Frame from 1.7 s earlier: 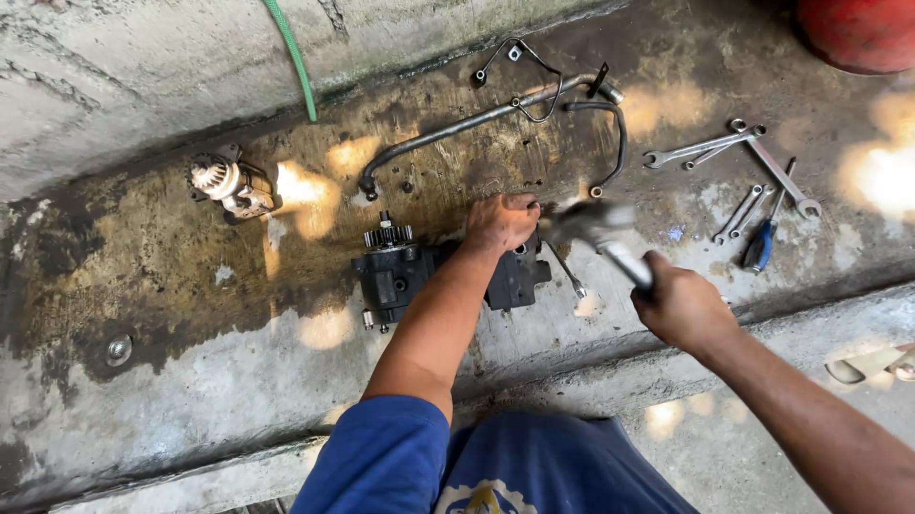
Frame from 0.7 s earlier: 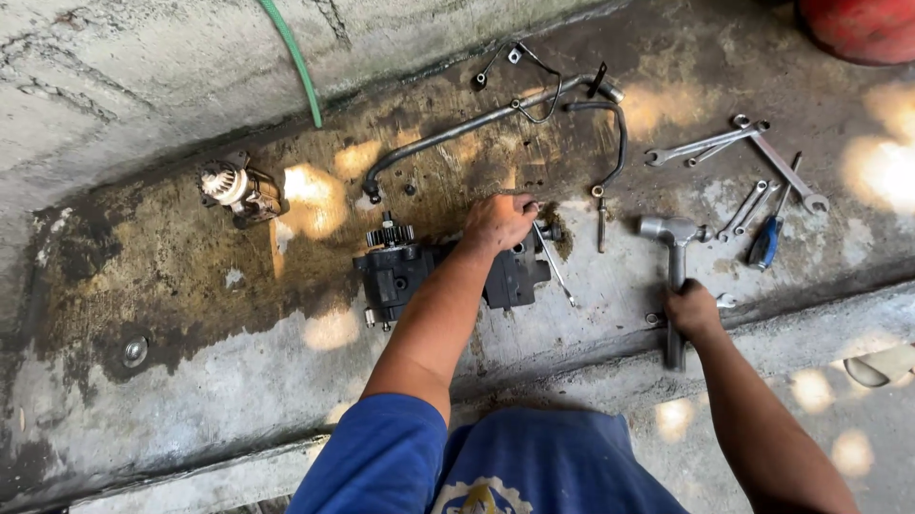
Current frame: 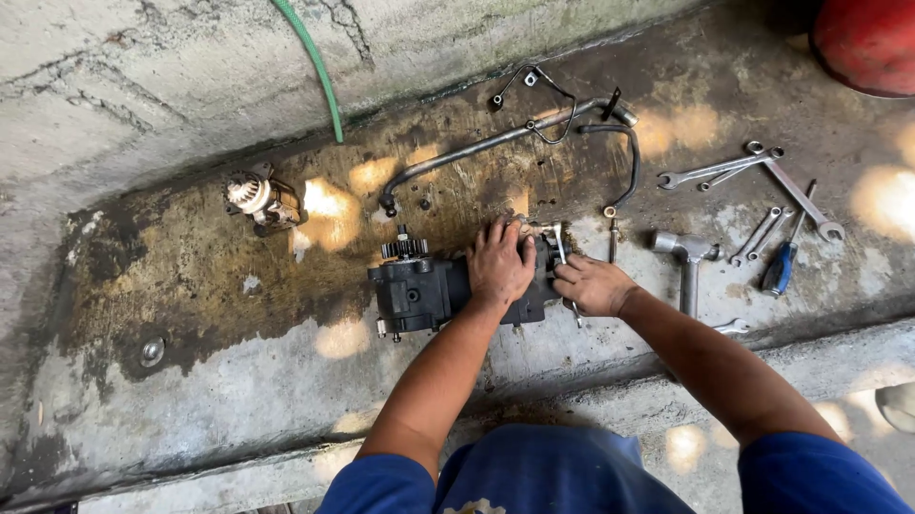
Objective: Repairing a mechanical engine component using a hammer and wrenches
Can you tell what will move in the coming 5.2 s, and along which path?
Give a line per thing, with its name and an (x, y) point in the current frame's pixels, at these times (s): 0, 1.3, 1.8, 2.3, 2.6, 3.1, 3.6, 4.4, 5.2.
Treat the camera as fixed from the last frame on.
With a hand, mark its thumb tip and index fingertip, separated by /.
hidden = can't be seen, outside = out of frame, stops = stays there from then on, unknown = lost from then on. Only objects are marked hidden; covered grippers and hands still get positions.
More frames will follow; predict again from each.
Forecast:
silver combination wrench: (565, 264) (558, 196) (562, 277) (612, 361) stops
left hand: (529, 246)/(517, 230) (527, 244)/(520, 226) (524, 238)/(519, 226) (562, 214)/(557, 221) (543, 217)/(546, 216) (533, 197)/(522, 203) (546, 211)/(552, 213) (554, 233)/(540, 224) (563, 231)/(544, 227)
right hand: (566, 297)/(560, 285) (536, 181)/(540, 207) (566, 308)/(554, 286) (604, 385)/(599, 357) (606, 385)/(608, 362) stops

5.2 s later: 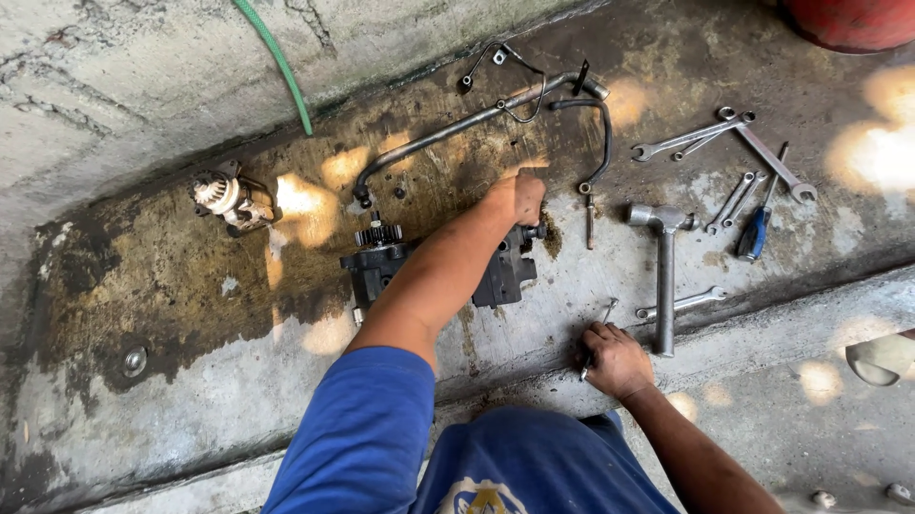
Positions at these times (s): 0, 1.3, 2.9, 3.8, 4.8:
silver combination wrench: (598, 338) (600, 337) (595, 338) (592, 351) (553, 337)
left hand: (535, 214)/(517, 211) (508, 198)/(501, 203) (497, 204)/(485, 207) (532, 238)/(517, 215) (374, 260)/(371, 253)
right hand: (588, 366)/(588, 341) (586, 366)/(590, 343) (594, 371)/(587, 337) (580, 377)/(574, 355) (487, 227)/(498, 229)

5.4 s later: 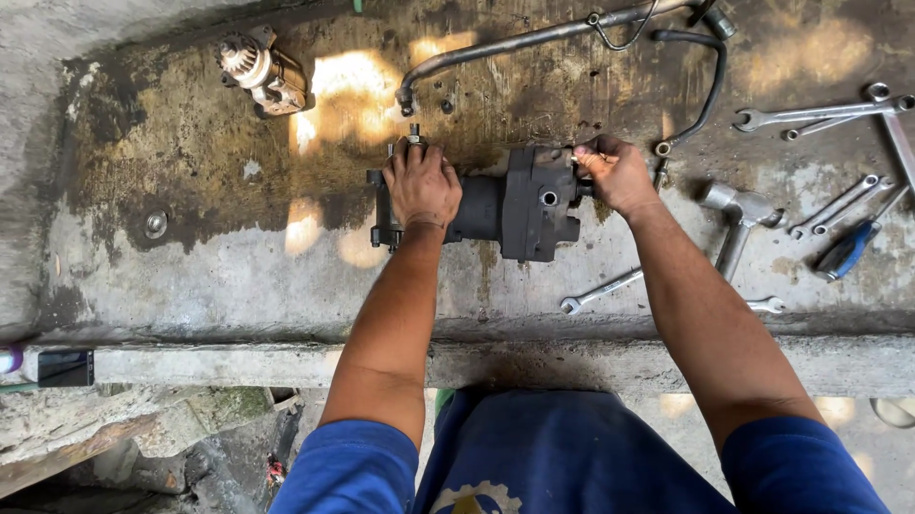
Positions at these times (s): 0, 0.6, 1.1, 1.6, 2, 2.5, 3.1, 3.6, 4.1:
long steel bolt: (579, 157) (590, 157) (588, 157) (583, 163) (584, 161) (587, 163) (584, 162) (588, 163) (639, 158)
right hand: (575, 150)/(582, 152) (581, 163)/(589, 151) (587, 157)/(587, 156) (583, 162)/(590, 153) (578, 157)/(580, 162) (582, 167)/(587, 162) (582, 161)/(586, 155) (578, 167)/(584, 160) (615, 167)/(621, 158)

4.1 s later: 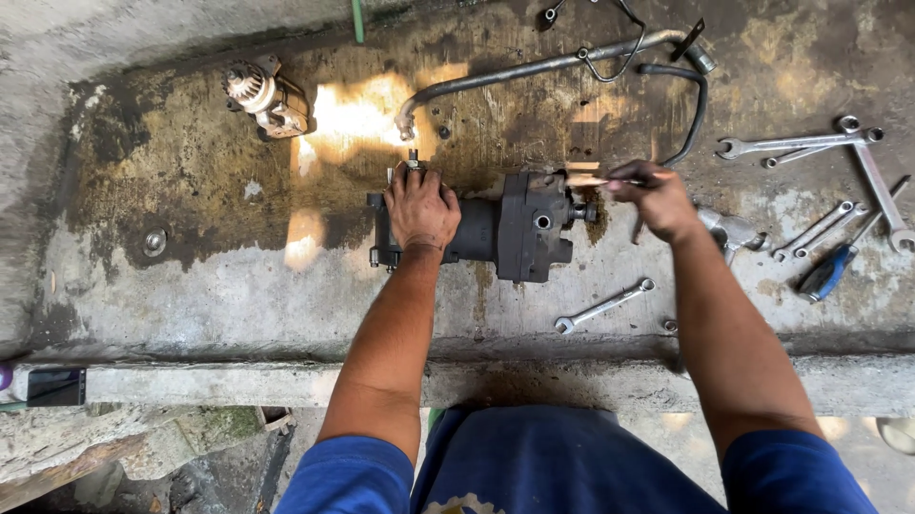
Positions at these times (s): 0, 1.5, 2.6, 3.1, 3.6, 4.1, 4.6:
right hand: (606, 189)/(612, 180) (585, 182)/(582, 190) (596, 187)/(592, 194) (585, 190)/(584, 204) (583, 207)/(583, 203) (593, 204)/(592, 197) (594, 195)/(590, 198)

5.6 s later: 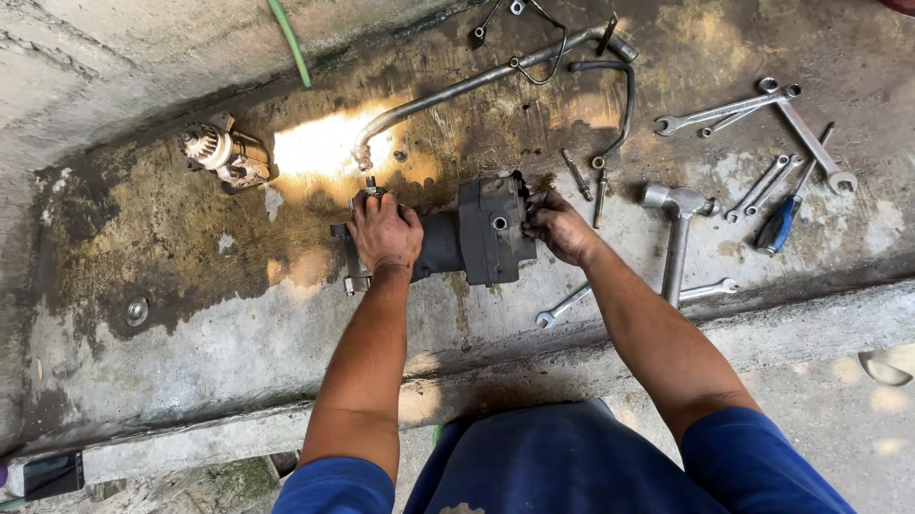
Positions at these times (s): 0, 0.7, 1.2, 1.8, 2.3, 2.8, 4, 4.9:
silver combination wrench: (573, 298) (573, 298) (573, 298) (573, 298) (573, 298) (573, 298) (530, 286) (548, 292)
dark engine compressor with gear: (439, 240) (439, 240) (439, 240) (439, 240) (439, 240) (439, 240) (447, 261) (473, 253)
small flanged pipe fitting: (535, 213) (541, 226) (568, 338) (590, 296) (575, 157) (606, 172) stops
left hand: (402, 212)/(394, 201) (501, 274)/(502, 248) (541, 325)/(541, 314) (549, 339)/(526, 286) (467, 314)/(462, 289) (389, 238)/(361, 202) (388, 263)/(346, 257) (521, 266)/(525, 231)
right hand: (534, 222)/(529, 202) (539, 222)/(531, 219) (545, 315)/(543, 306) (559, 265)/(554, 267) (561, 165)/(581, 156) (580, 288)/(569, 268) (520, 294)/(514, 278) (519, 312)/(520, 287)

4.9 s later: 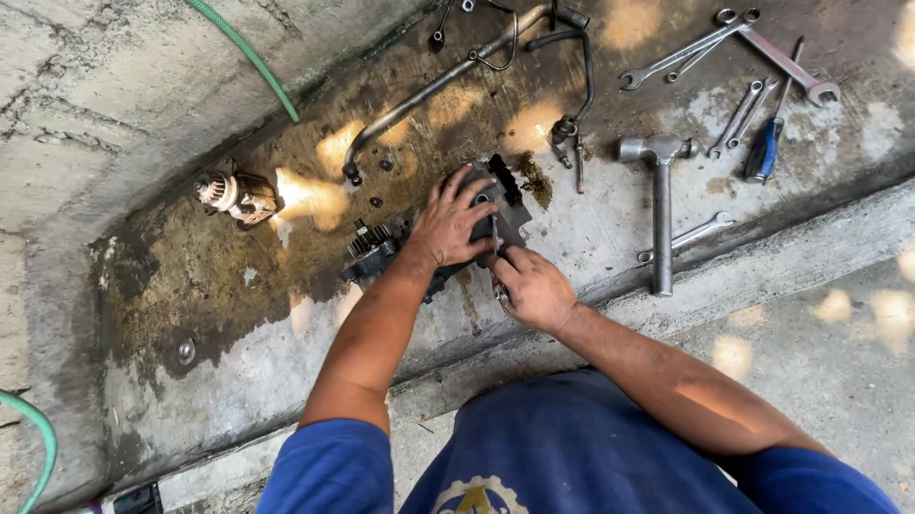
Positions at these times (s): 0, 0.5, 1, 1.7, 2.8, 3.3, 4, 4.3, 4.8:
steel ball-peen hammer: (662, 200) (657, 197) (566, 203) (488, 204) (546, 250) (639, 227) (614, 250) stops
silver combination wrench: (497, 257) (482, 273) (482, 273) (482, 273) (482, 273) (482, 273) (482, 273) (479, 268) (496, 184)
dark engine compressor with gear: (436, 237) (421, 253) stops
left hand: (494, 244)/(493, 210) (500, 246)/(492, 216) (496, 273)/(494, 219) (475, 269)/(485, 217) (465, 262)/(493, 216) (462, 265)/(493, 208) (460, 257)/(490, 202) (456, 248)/(443, 196) (464, 248)/(452, 200)
right hand: (496, 287)/(491, 263) (638, 214)/(668, 207) (580, 238)/(592, 227) (550, 232)/(542, 202) (587, 258)/(575, 236) (649, 215)/(653, 211) (570, 247)/(568, 228) (521, 277)/(498, 242) (511, 183)/(522, 182)

